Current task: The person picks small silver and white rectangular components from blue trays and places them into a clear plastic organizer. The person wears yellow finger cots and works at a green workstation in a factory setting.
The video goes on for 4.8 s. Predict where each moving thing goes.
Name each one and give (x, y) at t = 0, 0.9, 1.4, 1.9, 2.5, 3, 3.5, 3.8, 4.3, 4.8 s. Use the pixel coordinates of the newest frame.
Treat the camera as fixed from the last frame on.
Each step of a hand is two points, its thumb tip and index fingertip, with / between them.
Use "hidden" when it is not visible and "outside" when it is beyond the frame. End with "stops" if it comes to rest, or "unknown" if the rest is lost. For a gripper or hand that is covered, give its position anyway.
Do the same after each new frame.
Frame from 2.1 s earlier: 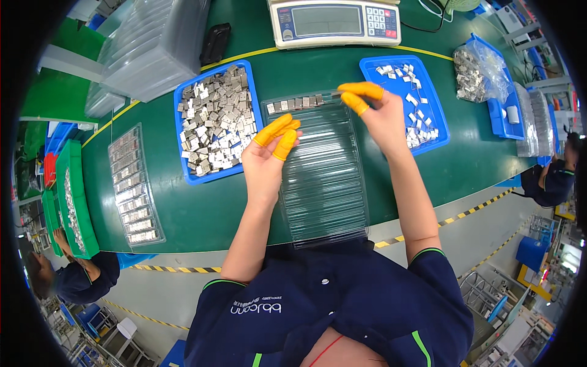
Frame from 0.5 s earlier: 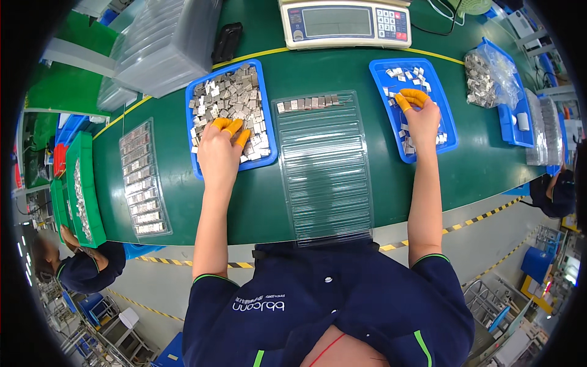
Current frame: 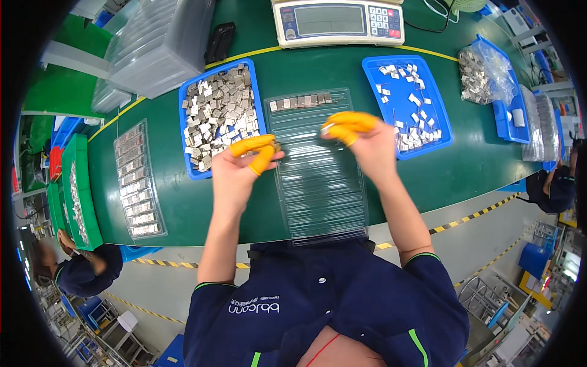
silver metal shell: (277, 146) (311, 163) (316, 170) (315, 146) (319, 150) (336, 168) (318, 92) (336, 85) (339, 91) (342, 97)
white wired insert: (326, 131) (319, 164) (318, 170) hidden hidden hidden hidden hidden hidden hidden
left hand: (268, 150)/(268, 136) (303, 169)/(302, 154) (307, 173)/(310, 161) (309, 152)/(311, 141) (313, 160)/(315, 144) (325, 175)/(330, 159) (313, 96)/(312, 86) (332, 107)/(317, 78) unknown
right hand: (333, 131)/(331, 117) (323, 167)/(318, 155) (320, 177)/(318, 165) (329, 158)/(328, 144) (335, 155)/(330, 149) (339, 180)/(336, 169) (336, 100)/(334, 91) (354, 92)/(349, 84) (352, 102)/(343, 94) (356, 99)/(350, 89)

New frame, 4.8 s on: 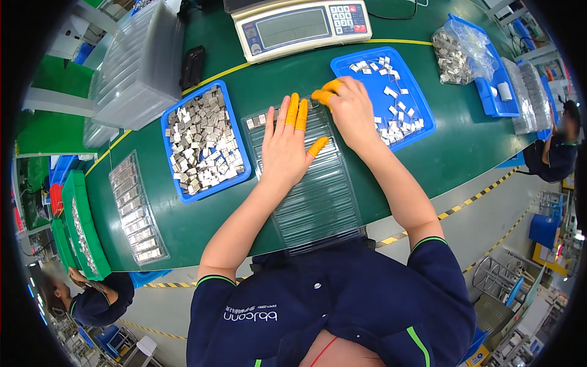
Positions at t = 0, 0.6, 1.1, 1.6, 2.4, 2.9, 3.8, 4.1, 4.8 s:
silver metal shell: hidden hidden hidden (232, 145) (279, 137) (290, 156) hidden hidden hidden
white wired insert: hidden hidden hidden hidden (286, 134) (294, 156) hidden hidden hidden
left hand: (324, 138)/(303, 105) (205, 161)/(197, 151) (220, 152)/(213, 147) (233, 149)/(227, 140) (272, 147)/(270, 134) (281, 159)/(281, 147) (303, 200)/(290, 168) (302, 225)/(274, 189) (296, 227)/(277, 197)
right hand: (329, 102)/(322, 93) (362, 90)/(364, 81) (368, 81)/(373, 74) (367, 78)/(370, 67) (292, 138)/(289, 122) (295, 160)/(292, 145) (287, 140)/(280, 129) (271, 140)/(264, 135) (273, 137)/(265, 132)

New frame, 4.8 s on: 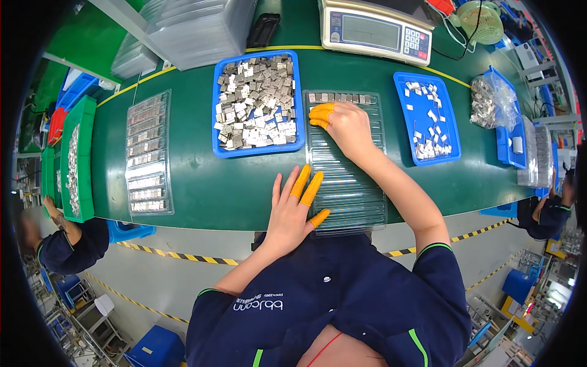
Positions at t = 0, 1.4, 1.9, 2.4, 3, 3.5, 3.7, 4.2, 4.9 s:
silver metal shell: hidden hidden (273, 102) (328, 128) (330, 132) (335, 136) (335, 135) (328, 149) (320, 126)
white wired insert: hidden hidden hidden (353, 114) (336, 128) (342, 130) (347, 126) hidden hidden
left hand: (323, 212)/(318, 176) (282, 123)/(273, 113) (269, 106)/(269, 95) (324, 122)/(329, 120) (331, 138)/(329, 130) (330, 139)/(331, 128) (329, 137)/(329, 126) (323, 147)/(323, 140) (319, 134)/(318, 121)
right hand: (324, 120)/(319, 114) (411, 111)/(411, 104) (424, 110)/(424, 102) (361, 117)/(359, 102) (346, 132)/(344, 116) (351, 133)/(352, 107) (355, 129)/(359, 102) (341, 154)/(337, 141) (338, 133)/(338, 123)

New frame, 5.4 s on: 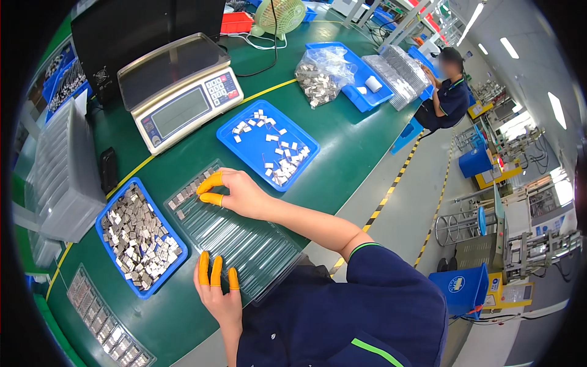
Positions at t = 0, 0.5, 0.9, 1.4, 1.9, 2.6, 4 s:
left hand: (229, 271)/(218, 261) (225, 268)/(217, 259) (226, 267)/(220, 257) (225, 267)/(219, 258) (206, 276)/(191, 266) (133, 253)/(126, 251) (161, 235)/(158, 224)
right hand: (206, 201)/(202, 191) (198, 203)/(197, 196) (199, 206)/(193, 202) (198, 209)/(191, 205) (192, 208)/(190, 198) (272, 161)/(270, 136) (277, 154)/(274, 146)

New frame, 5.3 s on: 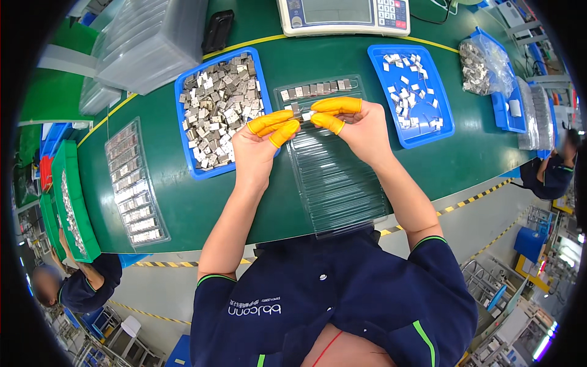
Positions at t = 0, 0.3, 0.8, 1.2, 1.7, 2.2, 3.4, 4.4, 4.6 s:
silver metal shell: (299, 117) (300, 119) (301, 121) (316, 139) (314, 111) hidden (302, 107) stops
silver metal shell: hidden hidden hidden hidden hidden hidden hidden (260, 125) (280, 133)
white wired insert: hidden hidden hidden hidden hidden hidden hidden (374, 127) (355, 137)
left hand: (291, 124)/(289, 112) (293, 127)/(290, 116) (294, 128)/(290, 116) (309, 145)/(307, 133) (286, 122)/(285, 106) (241, 112)/(240, 98) (248, 111)/(237, 107) (262, 136)/(258, 118) (281, 142)/(273, 127)
right hand: (315, 120)/(314, 108) (317, 121)/(315, 109) (318, 123)/(314, 112) (322, 145)/(316, 130) (324, 115)/(322, 104) (316, 106)/(313, 102) (406, 102)/(410, 95) (375, 136)/(379, 122) (360, 143)/(363, 135)

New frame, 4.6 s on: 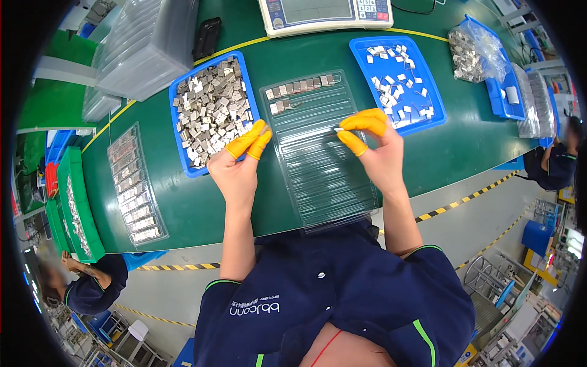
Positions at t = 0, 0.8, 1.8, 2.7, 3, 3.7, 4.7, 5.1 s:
silver metal shell: (265, 129) (303, 154) (307, 156) (329, 177) (320, 166) hidden (293, 101) (293, 101)
white wired insert: (338, 129) (308, 154) (317, 154) hidden hidden hidden hidden hidden
left hand: (266, 138)/(258, 124) (302, 164)/(299, 149) (302, 164)/(301, 150) (321, 181)/(324, 169) (309, 174)/(310, 161) (281, 195)/(280, 182) (231, 121)/(220, 118) (237, 127)/(230, 112)
right hand: (344, 135)/(346, 126) (314, 159)/(310, 145) (328, 159)/(326, 145) (334, 179)/(332, 168) (324, 168)/(323, 158) (309, 106)/(305, 99) (399, 102)/(402, 92) (402, 79)/(404, 71)

